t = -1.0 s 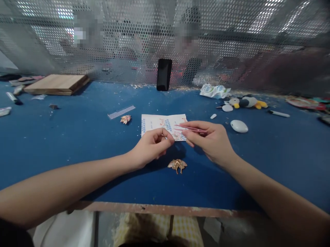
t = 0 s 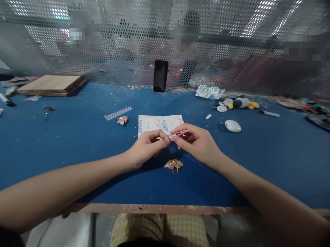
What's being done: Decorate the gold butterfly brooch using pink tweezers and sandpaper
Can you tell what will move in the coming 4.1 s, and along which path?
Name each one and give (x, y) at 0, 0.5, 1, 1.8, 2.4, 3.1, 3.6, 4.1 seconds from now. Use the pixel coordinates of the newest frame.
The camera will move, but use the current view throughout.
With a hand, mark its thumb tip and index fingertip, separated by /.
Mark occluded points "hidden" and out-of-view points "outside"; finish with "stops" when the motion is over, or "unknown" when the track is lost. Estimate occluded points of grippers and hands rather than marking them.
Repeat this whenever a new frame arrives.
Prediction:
pink tweezers: (180, 132) (184, 129) (182, 129) (182, 129) (175, 141) (171, 145) stops
left hand: (171, 141)/(168, 144) (169, 141)/(169, 143) (168, 142)/(169, 144) (169, 140)/(169, 143) (174, 174)/(166, 157) (173, 170)/(163, 150) stops
right hand: (172, 138)/(170, 135) (178, 131)/(180, 127) (176, 129)/(179, 128) (176, 129)/(181, 127) (170, 145)/(173, 142) (167, 154)/(170, 148) (167, 153)/(171, 148) (170, 156)/(171, 149)

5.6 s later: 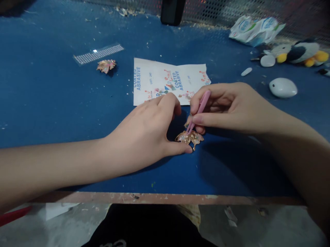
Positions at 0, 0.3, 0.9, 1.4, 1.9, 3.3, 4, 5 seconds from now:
pink tweezers: (199, 112) (199, 112) (200, 113) (200, 113) (200, 113) (205, 115) stops
right hand: (190, 125)/(194, 116) (191, 127)/(195, 117) (191, 128)/(193, 118) (191, 125)/(193, 117) (190, 127)/(192, 118) (192, 129)/(197, 123) stops

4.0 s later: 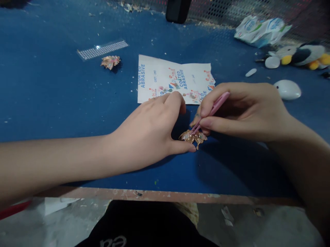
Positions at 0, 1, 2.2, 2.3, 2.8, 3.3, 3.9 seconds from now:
pink tweezers: (211, 112) (211, 114) (220, 110) (220, 108) (219, 109) (219, 102) (215, 106)
gold butterfly brooch: (194, 137) (194, 137) (195, 135) (195, 135) (196, 135) (199, 135) (201, 136)
left hand: (192, 148)/(181, 119) (193, 149)/(180, 120) (191, 144)/(182, 120) (192, 143)/(184, 120) (192, 142)/(186, 118) (190, 139)/(189, 115) (192, 140)/(192, 115)
right hand: (197, 125)/(202, 119) (198, 129)/(203, 120) (210, 122)/(216, 114) (211, 120)/(215, 112) (211, 119)/(216, 113) (207, 120)/(214, 105) (202, 126)/(209, 109)

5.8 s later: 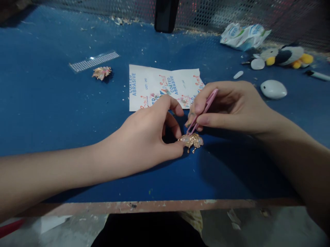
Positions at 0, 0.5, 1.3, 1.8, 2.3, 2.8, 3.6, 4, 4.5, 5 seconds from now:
right hand: (192, 122)/(197, 114) (194, 123)/(197, 115) (192, 123)/(197, 116) (193, 123)/(196, 116) (194, 121)/(198, 115) (195, 123)/(197, 116) (194, 126)/(196, 117) (194, 123)/(198, 116) (195, 129)/(198, 118) (196, 128)/(199, 118)

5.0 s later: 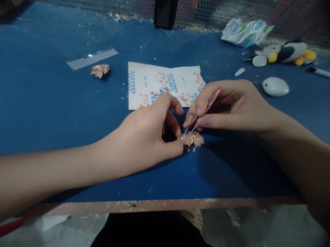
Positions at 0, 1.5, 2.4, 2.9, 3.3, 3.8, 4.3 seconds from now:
right hand: (196, 126)/(200, 116) (197, 127)/(202, 118) (196, 129)/(199, 121) (194, 128)/(199, 121) (195, 132)/(197, 122) stops

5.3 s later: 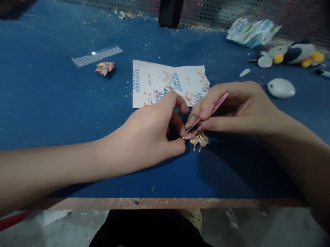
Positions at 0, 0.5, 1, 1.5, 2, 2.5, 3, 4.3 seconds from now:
pink tweezers: (208, 113) (209, 110) (222, 78) (236, 59) (226, 77) (231, 76) stops
small translucent glue tube: hidden hidden hidden (239, 103) (239, 103) (243, 92) (224, 127) (194, 112)
left hand: (183, 142)/(187, 117) (184, 141)/(186, 117) (178, 136)/(184, 117) (171, 129)/(180, 116) (174, 129)/(182, 126) (209, 195)/(196, 169) (201, 176)/(190, 155) (181, 167)/(196, 145)
right hand: (201, 131)/(203, 124) (201, 123)/(205, 116) (208, 86)/(212, 79) (225, 64)/(228, 55) (230, 74)/(231, 78) (228, 94)/(230, 92) (212, 125)/(218, 124) (176, 117)/(193, 125)

